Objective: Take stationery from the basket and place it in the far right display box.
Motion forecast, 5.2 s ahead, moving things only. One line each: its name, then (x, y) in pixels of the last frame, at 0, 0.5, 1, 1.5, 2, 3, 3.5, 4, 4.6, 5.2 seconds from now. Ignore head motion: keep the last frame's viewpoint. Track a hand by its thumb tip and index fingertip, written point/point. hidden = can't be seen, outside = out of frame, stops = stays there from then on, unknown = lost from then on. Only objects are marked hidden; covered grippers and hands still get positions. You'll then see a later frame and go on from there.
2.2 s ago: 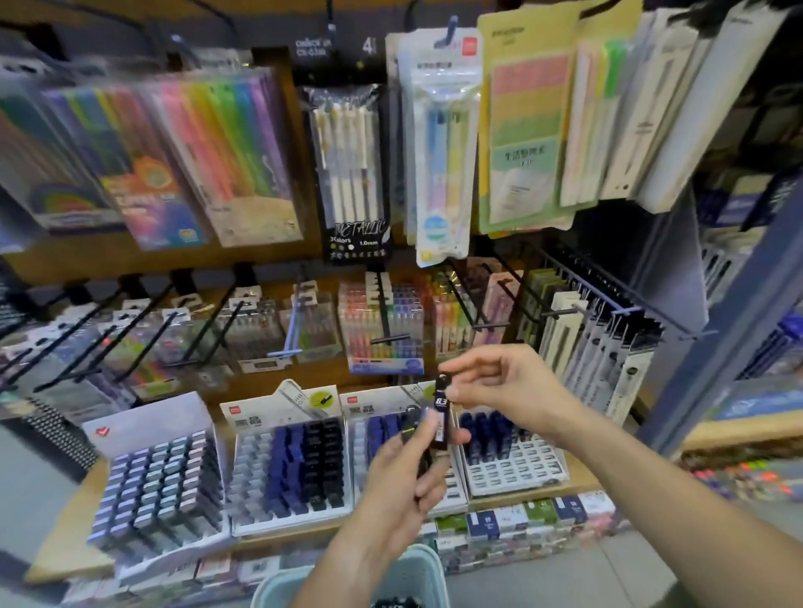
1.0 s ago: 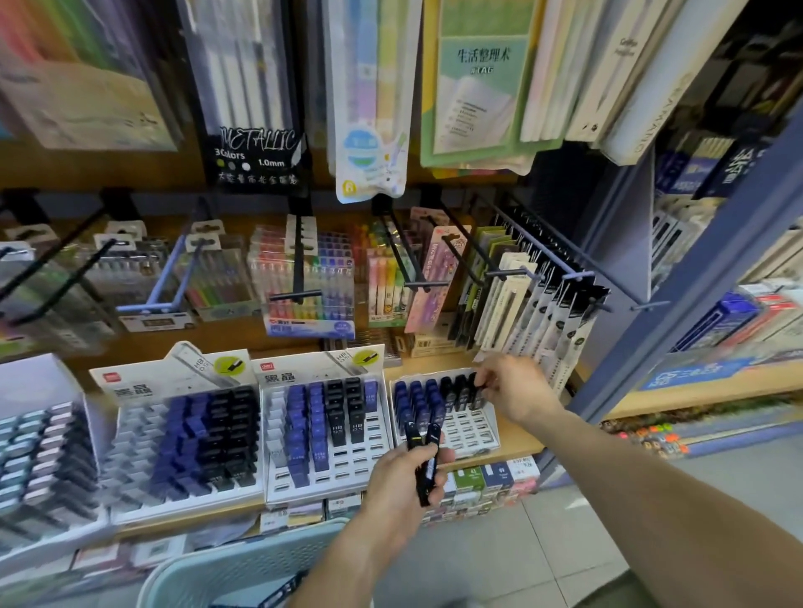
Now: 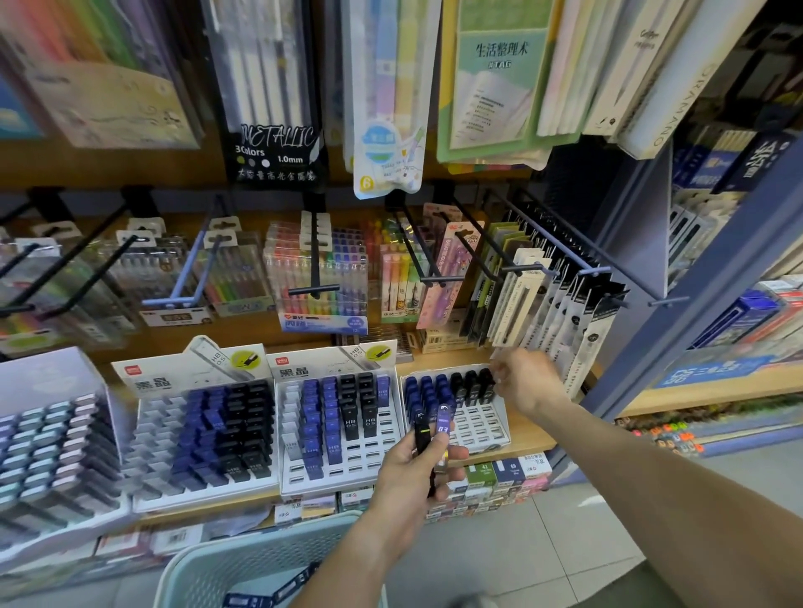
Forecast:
dark blue pencil lead case: (443, 434) (454, 417) (464, 397) (462, 397) hidden hidden hidden hidden hidden hidden
black pencil lead case: hidden hidden hidden (434, 461) (441, 442) (486, 390) (473, 392) (481, 386) hidden hidden
black pencil lead case: hidden hidden hidden (420, 451) (422, 453) (431, 476) (431, 458) (441, 445) (486, 393) (491, 394)
left hand: (448, 436)/(451, 431) (449, 435)/(453, 436) (423, 462)/(445, 457) (436, 454)/(453, 448) (445, 447)/(454, 444) (436, 456)/(456, 456) (434, 464)/(457, 455) (445, 458)/(438, 444) (457, 450)/(458, 422) (421, 489)/(450, 430)
right hand: (505, 382)/(493, 376) (466, 399)/(462, 385) (470, 394)/(463, 388) (467, 398)/(462, 395) (442, 405)/(451, 404) (496, 387)/(483, 380) (483, 399)/(471, 393) (493, 386)/(486, 375) (502, 375)/(494, 367) (504, 385)/(489, 380)

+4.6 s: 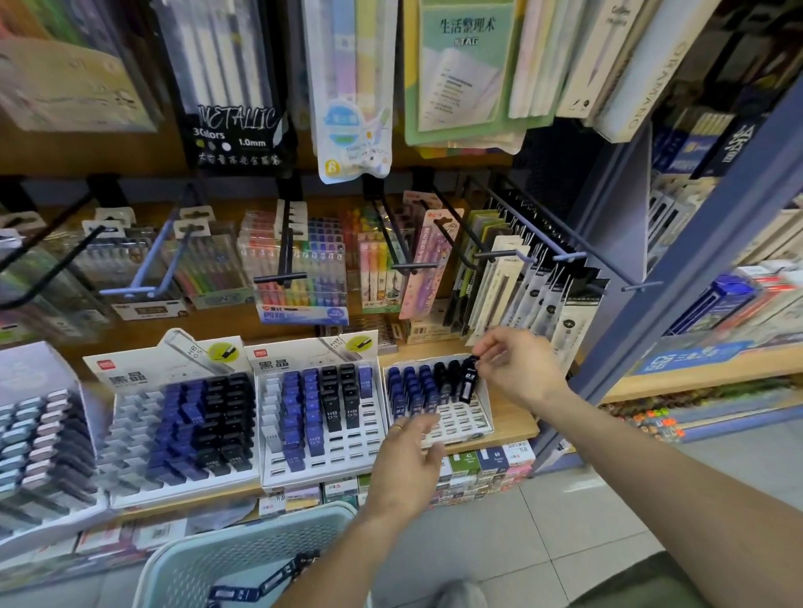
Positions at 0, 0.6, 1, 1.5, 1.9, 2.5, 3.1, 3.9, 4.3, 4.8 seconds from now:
bunch of pencil lead cases: hidden hidden hidden hidden outside outside outside outside (234, 595) (191, 537)
left hand: (439, 439)/(440, 411) (404, 477)/(433, 419) (409, 476)/(432, 417) (407, 475)/(432, 421) (286, 561)/(298, 535) outside outside outside/(266, 598) (245, 586)/(277, 573) (233, 493)/(265, 484)
right hand: (484, 363)/(476, 356) (487, 374)/(473, 369) (483, 377)/(470, 373) (493, 387)/(486, 364) (342, 527)/(348, 515) outside outside (283, 597)/(300, 578) (255, 584)/(261, 566) (216, 530)/(236, 489)

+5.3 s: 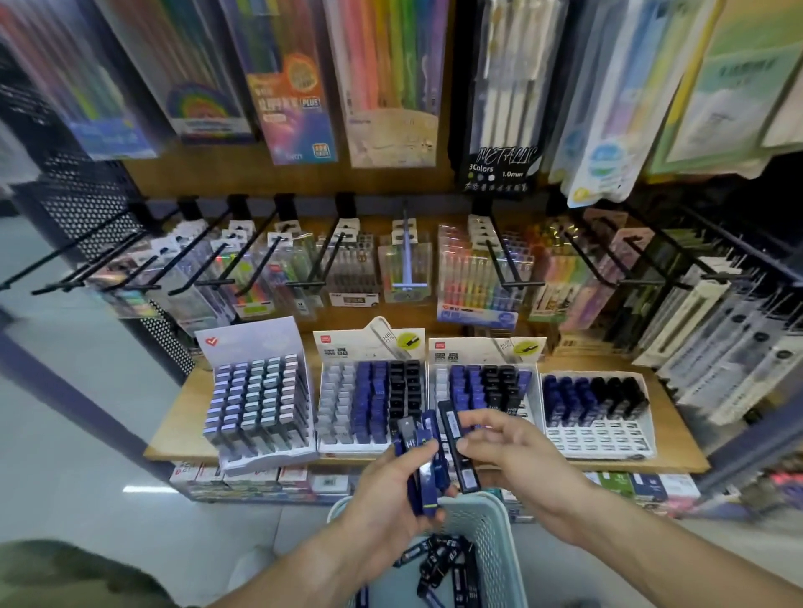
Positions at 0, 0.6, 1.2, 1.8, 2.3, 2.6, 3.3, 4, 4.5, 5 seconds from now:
bunch of pencil lead cases: (420, 464) (410, 496) (427, 489) (438, 460) (440, 456) (445, 456) (453, 465) (451, 467) (434, 461) (444, 477)
black HB pencil lead case: (458, 446) (463, 469) (488, 437) (497, 410) (491, 411) (490, 416) hidden hidden hidden hidden
blue pencil lead case: hidden hidden hidden hidden hidden hidden (475, 450) (488, 444) (486, 440) (485, 437)
dark gray HB pencil lead case: hidden (399, 471) (417, 468) (425, 442) (429, 441) (433, 441) (444, 452) (445, 448) hidden hidden
left hand: (447, 448)/(442, 450) (434, 479)/(430, 483) (452, 476)/(447, 479) (458, 447)/(458, 453) (462, 447)/(464, 452) (466, 447)/(467, 452) (477, 461)/(475, 457) (483, 453)/(493, 461) (471, 444)/(469, 447) (471, 465)/(475, 460)
right hand: (456, 448)/(452, 424) (452, 479)/(457, 481) (486, 427)/(498, 398) (502, 410)/(499, 399) (493, 407)/(491, 395) (494, 415)/(490, 404) (479, 406)/(481, 406) (501, 437)/(473, 413) (480, 445)/(478, 400) (493, 424)/(483, 398)

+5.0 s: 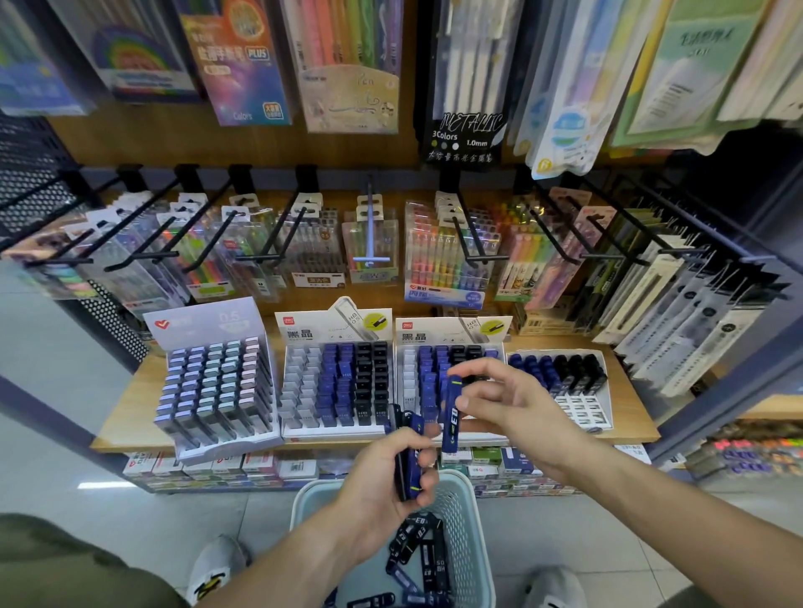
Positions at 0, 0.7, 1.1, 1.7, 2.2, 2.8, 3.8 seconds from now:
bunch of pencil lead cases: (408, 454) (406, 453) (406, 462) (430, 448) (468, 437) (470, 441) (454, 444)
blue pencil lead case: (450, 414) (460, 412) (460, 412) (513, 373) (563, 377) (526, 392) hidden
blue pencil lead case: hidden hidden hidden (446, 449) (484, 433) (491, 435) (493, 407)
dark gray HB pencil lead case: hidden (401, 445) (412, 445) (427, 446) (463, 434) (465, 439) (449, 438)
left hand: (436, 441)/(441, 437) (457, 449)/(439, 457) (419, 457)/(439, 447) (444, 439)/(450, 434) (492, 433)/(493, 433) (492, 434)/(484, 431) (480, 423)/(478, 430)
right hand: (458, 401)/(449, 375) (468, 394)/(469, 377) (471, 412)/(471, 404) (524, 362)/(529, 355) (573, 373)/(571, 367) (534, 397)/(528, 389) (498, 391)/(494, 371)

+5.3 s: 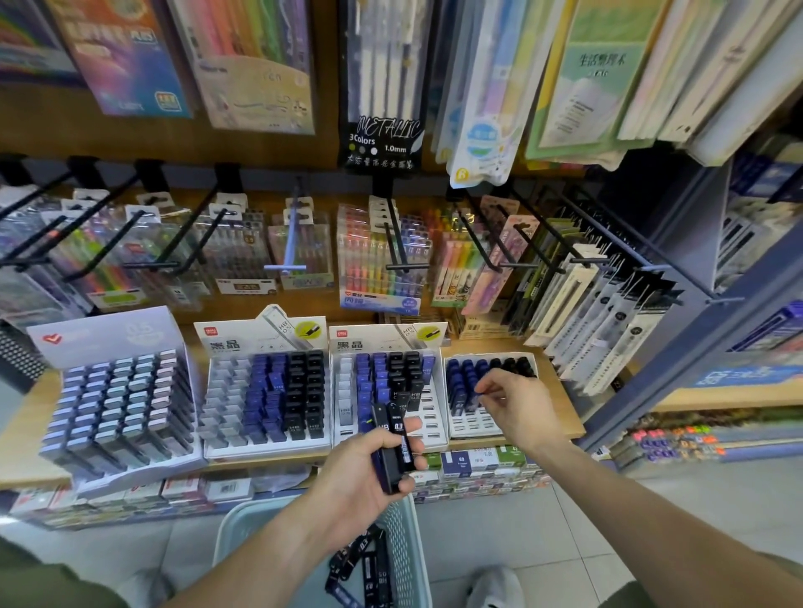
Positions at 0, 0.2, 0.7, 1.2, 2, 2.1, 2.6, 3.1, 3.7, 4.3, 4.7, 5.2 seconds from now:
bunch of pencil lead cases: (390, 446) (388, 449) (396, 449) (399, 452) (379, 457) (368, 459) (377, 459) (417, 441) (418, 439) (419, 438) (412, 438) (388, 462)
black pencil lead case: (400, 436) (400, 436) (410, 437) (417, 442) (425, 415) (433, 401) (466, 359) (509, 379) (503, 386) (504, 388) hidden hidden
dark gray HB pencil lead case: (386, 451) (388, 454) (396, 452) (401, 452) (385, 455) (374, 456) (382, 454) (426, 436) (431, 434) (433, 431) (429, 433) (422, 424)
black pencil lead case: hidden hidden hidden hidden hidden hidden hidden hidden (417, 434) (417, 436) (412, 438) (394, 457)
blue pencil lead case: hidden hidden hidden hidden hidden hidden hidden (404, 461) (405, 456) (403, 455) (395, 458) (380, 471)
left hand: (404, 442)/(422, 430) (405, 443)/(421, 425) (417, 442)/(430, 423) (424, 447)/(431, 443) (405, 445)/(410, 446) (393, 448)/(404, 448) (389, 454)/(408, 450) (430, 440)/(447, 430) (438, 441)/(427, 433) (435, 440)/(440, 437) (429, 439)/(440, 433) (413, 452)/(420, 451)
right hand: (484, 399)/(478, 391) (487, 397)/(479, 390) (486, 405)/(480, 398) (493, 399)/(484, 379) (435, 403)/(435, 384) (441, 392)/(442, 377) (476, 352)/(476, 343) (521, 376)/(513, 368) (518, 384)/(506, 378) (514, 388)/(505, 382) (487, 374)/(487, 369) (430, 399)/(432, 385)

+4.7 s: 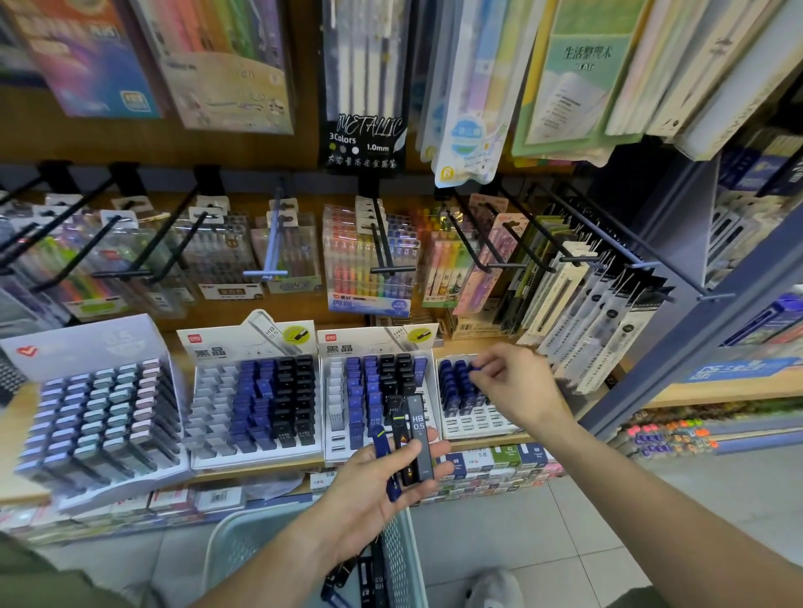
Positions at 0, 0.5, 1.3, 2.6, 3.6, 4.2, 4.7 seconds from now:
bunch of pencil lead cases: (403, 444) (379, 469) (366, 468) hidden hidden hidden hidden
dark gray HB pencil lead case: (420, 438) (413, 429) (404, 406) stops
black pencil lead case: (403, 444) (386, 463) (375, 462) (517, 379) (520, 387) hidden hidden
blue pencil lead case: (386, 465) (372, 478) (358, 477) (403, 465) (441, 432) (442, 431) (482, 389)
left hand: (420, 444)/(432, 437) (405, 458)/(412, 457) (390, 456)/(398, 456) (420, 462)/(448, 445) (447, 439)/(440, 425) (457, 456)/(440, 431) (445, 453)/(450, 422)
right hand: (479, 375)/(479, 370) (421, 403)/(423, 388) (412, 400)/(405, 395) (531, 377)/(524, 369) (523, 386)/(518, 378) (447, 419)/(445, 399) (494, 378)/(495, 368)

